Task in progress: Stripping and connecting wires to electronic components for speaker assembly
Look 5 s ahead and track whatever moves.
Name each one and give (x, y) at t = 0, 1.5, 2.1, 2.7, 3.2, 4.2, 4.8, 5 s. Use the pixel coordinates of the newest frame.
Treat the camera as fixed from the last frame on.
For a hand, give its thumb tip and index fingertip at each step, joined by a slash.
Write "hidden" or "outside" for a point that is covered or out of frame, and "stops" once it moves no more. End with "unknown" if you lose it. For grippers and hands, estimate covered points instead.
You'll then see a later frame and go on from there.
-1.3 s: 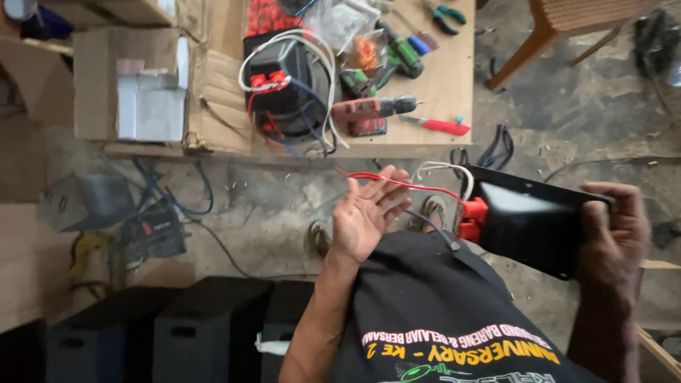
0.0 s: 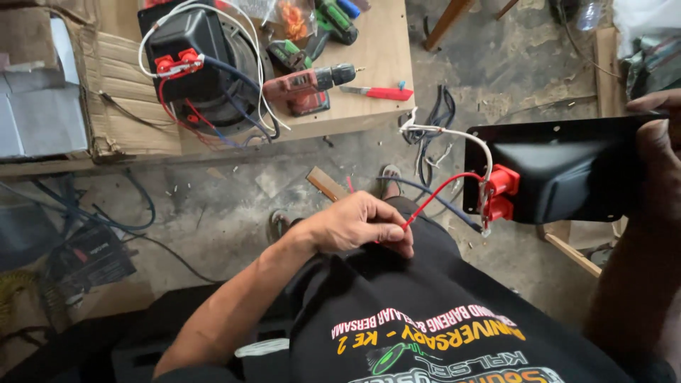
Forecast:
black speaker terminal plate with red sockets and wires: (559, 172) (507, 55) (411, 95) (405, 85) stops
teal-handled needle-nose pliers: (381, 24) (381, 24) (381, 24) (373, 26) (435, 118) (428, 143) (421, 146) (420, 145)
left hand: (400, 236)/(410, 243) (433, 185)/(441, 189) (397, 164)/(402, 165) (402, 163)/(400, 153) (395, 154)/(395, 151) (391, 153)/(397, 151) stops
right hand: (651, 121)/(640, 104) outside/(493, 5) (374, 76)/(372, 75) (370, 53)/(373, 27) (442, 122)/(449, 113) (431, 153)/(444, 141) (424, 154)/(435, 148) (420, 159)/(432, 152)

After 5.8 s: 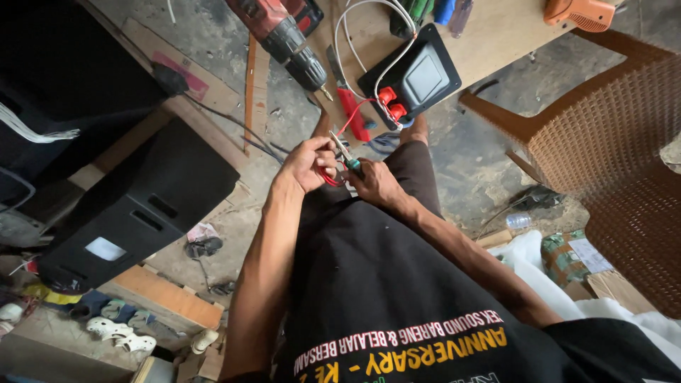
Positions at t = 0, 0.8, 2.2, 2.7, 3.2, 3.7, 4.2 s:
teal-handled needle-nose pliers: (350, 160) (347, 161) (417, 163) (420, 131) (350, 160) (350, 157) (345, 149)
left hand: (329, 139)/(332, 144) (325, 141)/(325, 151) (322, 154)/(324, 166) (317, 156)/(313, 157) (319, 141)/(317, 141) (316, 135)/(320, 138) (316, 132)/(323, 136)
right hand: (343, 175)/(359, 179) (342, 176)/(357, 184) (402, 178)/(423, 197) (408, 151)/(421, 166) (344, 179)/(364, 184) (344, 173)/(364, 179) (342, 166)/(353, 170)

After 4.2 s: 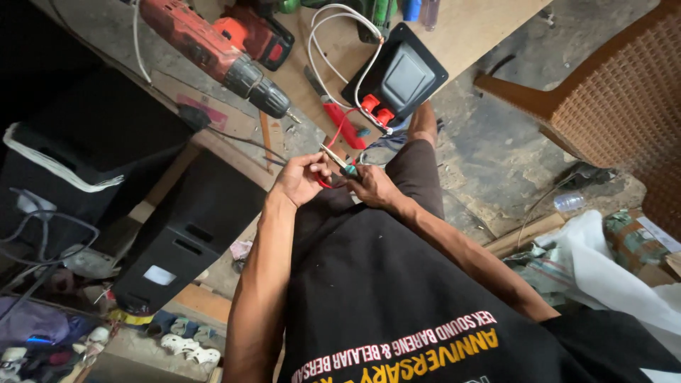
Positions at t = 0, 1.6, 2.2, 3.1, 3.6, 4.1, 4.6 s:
black speaker terminal plate with red sockets and wires: (397, 78) (397, 78) (397, 78) (397, 78) (427, 113) (415, 110) (448, 99)
teal-handled needle-nose pliers: (345, 167) (482, 37) stops
left hand: (319, 152)/(325, 156) (372, 162)/(374, 157) (374, 154)/(374, 158) (397, 159)/(403, 158) (389, 150)/(389, 151) (358, 158)/(360, 163) (383, 142)/(382, 149)
right hand: (345, 184)/(356, 187) (393, 149)/(377, 136) (381, 151)/(378, 147) (391, 143)/(387, 141) (414, 138)/(454, 87) (403, 151)/(428, 86) (416, 128)/(452, 87)

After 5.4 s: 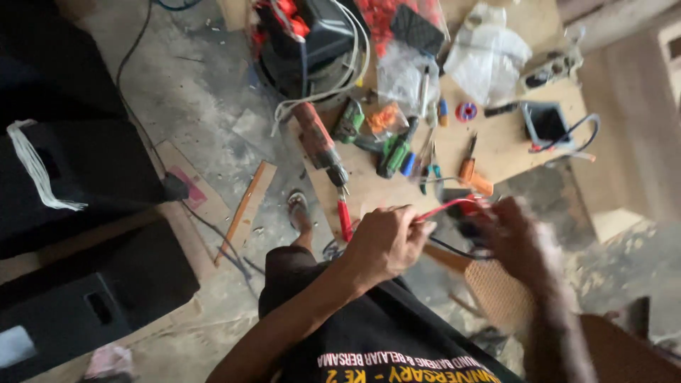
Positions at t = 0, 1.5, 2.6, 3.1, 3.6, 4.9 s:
black speaker terminal plate with red sockets and wires: (476, 218) (357, 25) (400, 103) stops
bundle of short white wires: (37, 170) (37, 170) (37, 170) (37, 170) (37, 170) (124, 194)
red and white wire pair: hidden hidden outside outside outside (315, 237)
left hand: (426, 225)/(418, 228) (312, 28)/(310, 33) (311, 95)/(310, 107) (117, 218)/(121, 223) outside (106, 180)/(96, 188)
right hand: (476, 223)/(489, 219) (343, 17)/outside (401, 23)/(418, 1) unknown

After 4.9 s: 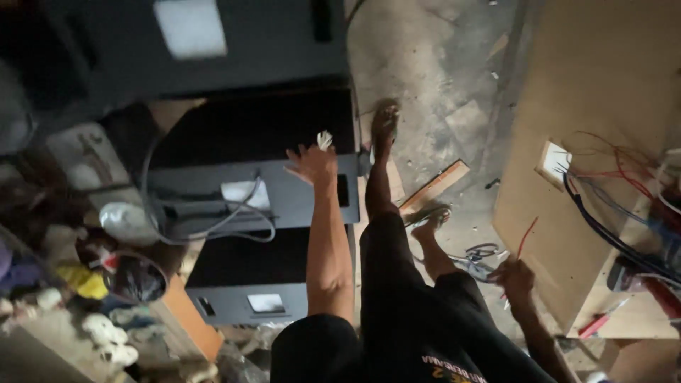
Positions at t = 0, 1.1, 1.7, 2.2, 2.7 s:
bundle of short white wires: (323, 149) outside outside outside outside
red and white wire pair: (522, 247) outside outside outside outside
left hand: (330, 146)/(316, 150) outside outside outside outside
right hand: (511, 256)/(500, 266) outside outside outside outside

